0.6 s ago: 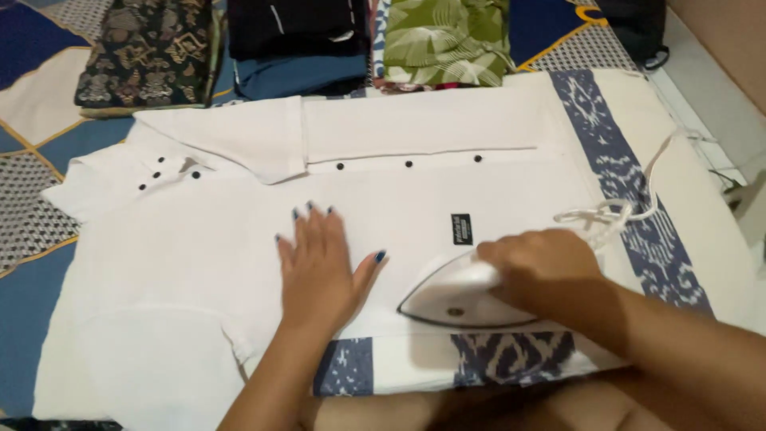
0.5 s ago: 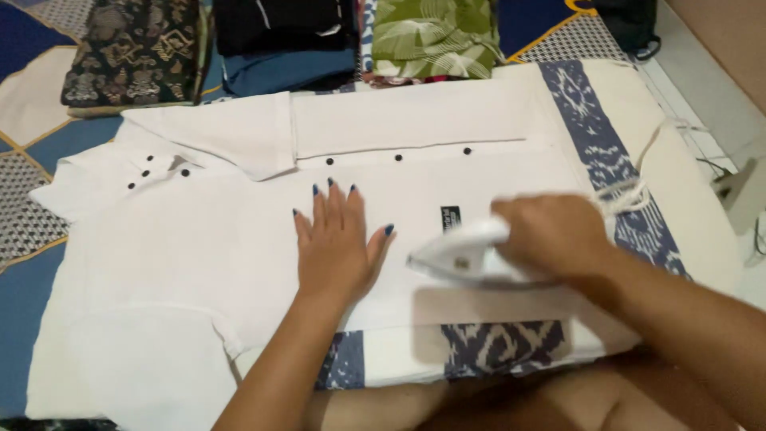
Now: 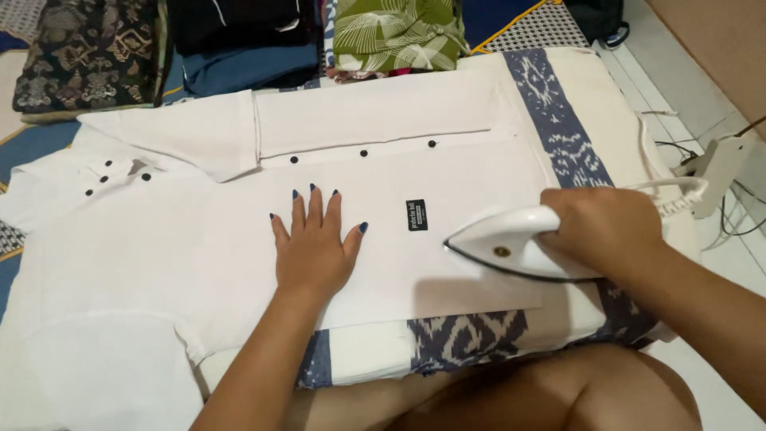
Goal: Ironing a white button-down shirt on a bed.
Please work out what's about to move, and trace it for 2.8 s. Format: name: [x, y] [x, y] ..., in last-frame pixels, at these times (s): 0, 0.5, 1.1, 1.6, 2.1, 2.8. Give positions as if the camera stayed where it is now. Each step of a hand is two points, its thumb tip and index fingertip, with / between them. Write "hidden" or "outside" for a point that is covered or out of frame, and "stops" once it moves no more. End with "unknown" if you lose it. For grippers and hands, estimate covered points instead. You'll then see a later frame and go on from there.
white electric clothes iron: [527, 245] [521, 161] [519, 153] [463, 225] [460, 274] [673, 147]
left hand: [358, 232]/[333, 197] [354, 233]/[333, 201] [354, 232]/[333, 201] [353, 289]/[303, 238] [338, 331]/[292, 277] [365, 346]/[329, 279]
right hand: [535, 237]/[537, 229] [521, 145]/[531, 133] [520, 131]/[535, 117] [464, 210]/[470, 196] [470, 263]/[467, 246] [717, 130]/[730, 112]

